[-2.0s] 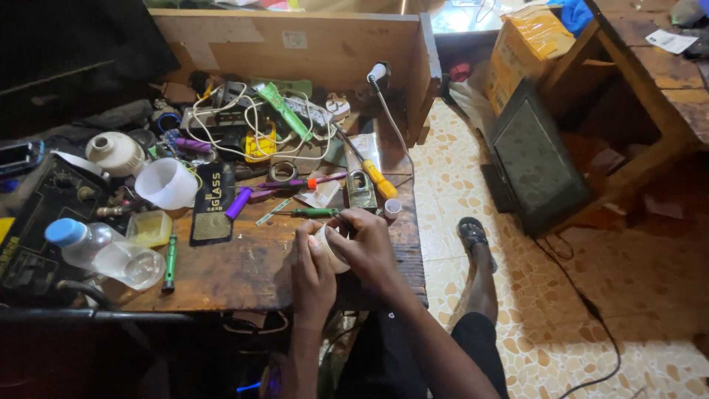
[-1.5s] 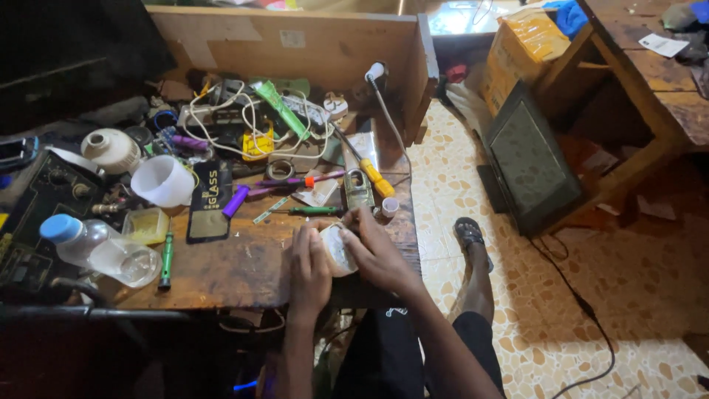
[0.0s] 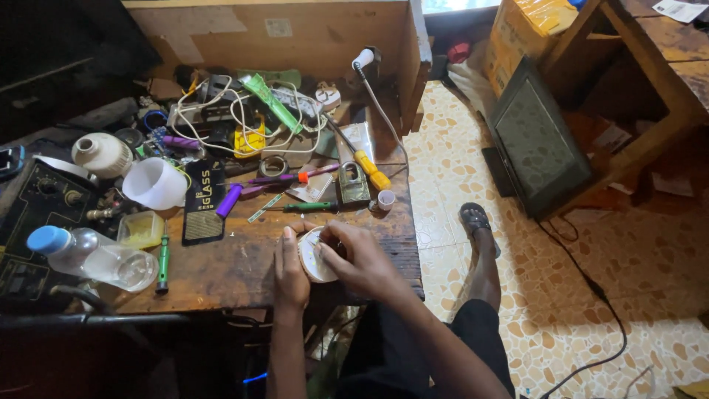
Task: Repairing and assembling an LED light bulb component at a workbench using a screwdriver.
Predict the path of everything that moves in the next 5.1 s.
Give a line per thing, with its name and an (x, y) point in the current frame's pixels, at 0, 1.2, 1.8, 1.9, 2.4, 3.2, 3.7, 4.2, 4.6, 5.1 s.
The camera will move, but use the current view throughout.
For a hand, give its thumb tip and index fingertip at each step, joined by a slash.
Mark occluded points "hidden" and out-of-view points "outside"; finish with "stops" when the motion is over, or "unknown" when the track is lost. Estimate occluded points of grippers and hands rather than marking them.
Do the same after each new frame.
black tweezers: hidden hidden hidden hidden hidden hidden hidden (386, 246) (357, 232) (357, 232)
left hand: (285, 235)/(315, 231) (290, 234)/(315, 231) (288, 236)/(316, 232) (288, 236)/(315, 233) (289, 236)/(317, 234) (285, 237)/(311, 232) (287, 239)/(314, 235) (276, 238)/(299, 231) stops
right hand: (320, 246)/(322, 245) (317, 241)/(320, 241) (322, 244)/(323, 247) (322, 243)/(323, 246) (313, 238)/(319, 237) (321, 227)/(323, 229) (336, 215)/(333, 219) (373, 207)/(370, 206) (339, 234)/(337, 229) (351, 236)/(335, 223)

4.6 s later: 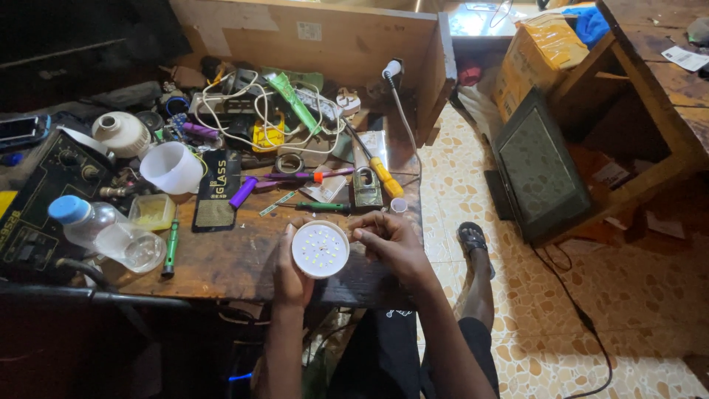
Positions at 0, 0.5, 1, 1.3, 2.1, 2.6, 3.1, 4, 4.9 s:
white LED bulb housing: (320, 248) (324, 248) (328, 250) (324, 251) (326, 254) (339, 249) (338, 249) (331, 253) (334, 254)
black tweezers: (371, 231) (370, 231) (377, 230) (364, 243) (371, 234) (364, 261) (361, 259) (361, 256) (362, 248)
left hand: (291, 227)/(312, 222) (293, 228)/(317, 224) (296, 230)/(321, 229) (295, 229)/(319, 227) (298, 229)/(322, 226) (312, 233)/(329, 229) (313, 236)/(328, 232) (318, 236)/(319, 231) (328, 238)/(330, 228)
right hand: (353, 231)/(351, 226) (363, 234)/(350, 220) (363, 226)/(355, 226) (350, 244)/(350, 246) (355, 249)/(354, 226) (361, 268)/(367, 272) (355, 263)/(360, 261) (358, 265)/(354, 252) (358, 251)/(359, 246)

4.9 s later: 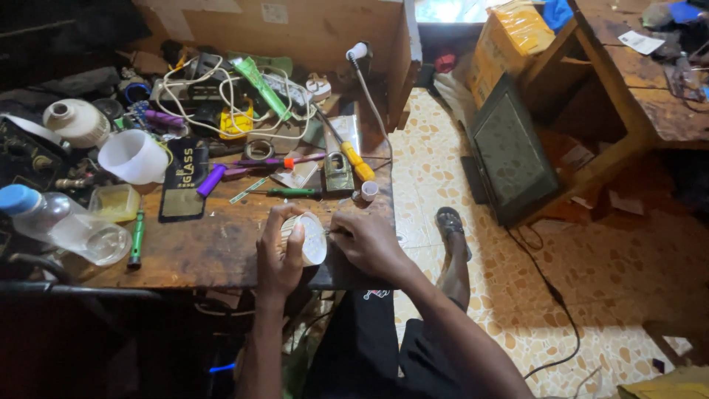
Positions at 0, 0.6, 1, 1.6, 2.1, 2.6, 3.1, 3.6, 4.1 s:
white LED bulb housing: (307, 239) (303, 237) (301, 239) (301, 246) (305, 246) (303, 250) stops
black tweezers: (337, 233) (345, 240) (347, 235) (330, 244) (330, 249) (326, 250) stops
left hand: (299, 224)/(302, 214) (277, 223)/(290, 211) (275, 224)/(293, 211) (281, 228)/(300, 216) (289, 227)/(306, 216) (284, 228)/(301, 218) (282, 228)/(303, 220) (282, 229)/(304, 222) (290, 223)/(318, 220)
right hand: (333, 236)/(334, 231) (347, 252)/(343, 245) (344, 243)/(343, 241) (325, 249)/(326, 244) (329, 254)/(328, 249) (319, 254)/(322, 246) (320, 255)/(320, 255) (321, 253)/(320, 260) (327, 248)/(336, 258)

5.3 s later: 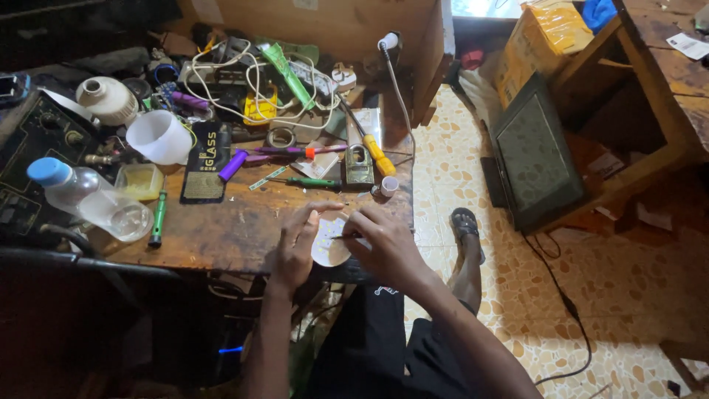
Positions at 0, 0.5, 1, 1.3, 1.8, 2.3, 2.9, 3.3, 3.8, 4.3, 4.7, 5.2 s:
black tweezers: (347, 236) (347, 241) (358, 235) (354, 228) (343, 223) (345, 223) (339, 220) (340, 225) (340, 225) (372, 239) (364, 235) (363, 232)
left hand: (311, 214)/(341, 208) (311, 214)/(340, 213) (306, 212)/(333, 204) (315, 213)/(337, 200) (315, 213)/(335, 198) (317, 215)/(337, 200) (308, 217)/(327, 201) (313, 216)/(333, 207) (316, 215)/(333, 209) (309, 216)/(332, 205) (311, 212)/(337, 205) (314, 214)/(339, 204)
right hand: (346, 238)/(349, 236) (343, 242)/(345, 237) (356, 243)/(354, 233) (354, 235)/(358, 232) (346, 229)/(350, 229) (348, 232)/(353, 232) (338, 227)/(341, 229) (338, 231)/(344, 230) (342, 232)/(343, 226) (368, 247)/(364, 236) (370, 239)/(372, 238) (370, 234)/(372, 236)

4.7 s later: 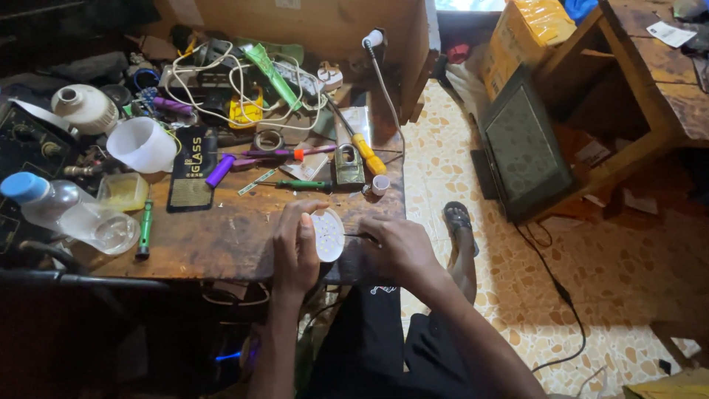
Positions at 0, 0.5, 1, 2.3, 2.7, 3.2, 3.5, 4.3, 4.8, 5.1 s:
black tweezers: (357, 235) (356, 231) (371, 238) (334, 261) stops
right hand: (363, 239)/(365, 237) (362, 233)/(364, 235) (369, 242)/(363, 239) (347, 267)/(346, 263) (348, 271)/(338, 258) (336, 267)/(342, 267) (344, 265)/(347, 267) (347, 271)/(347, 265) (343, 269)/(346, 266) (331, 265)/(340, 262)

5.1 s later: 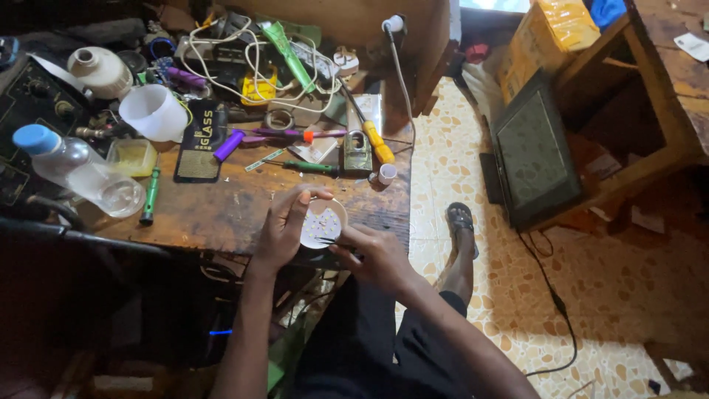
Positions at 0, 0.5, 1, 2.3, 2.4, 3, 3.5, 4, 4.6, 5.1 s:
black tweezers: (333, 243) (335, 243) hidden hidden hidden (334, 249) (332, 251) (349, 247) (337, 245) (336, 248)
left hand: (308, 195)/(330, 197) (306, 198)/(329, 199) (309, 196)/(330, 197) (319, 196)/(321, 194) (308, 205)/(324, 199) (290, 207)/(295, 201) (294, 198)/(328, 199) (280, 191)/(328, 200) (301, 189)/(334, 199) (300, 186)/(336, 198)
right hand: (329, 247)/(339, 245) (335, 251)/(344, 249) (335, 246)/(337, 242) (356, 252)/(355, 246) (351, 253)/(347, 253) (341, 258)/(341, 252) (333, 260)/(337, 254) (351, 251)/(364, 257) (342, 250)/(340, 246) (342, 256)/(337, 250)

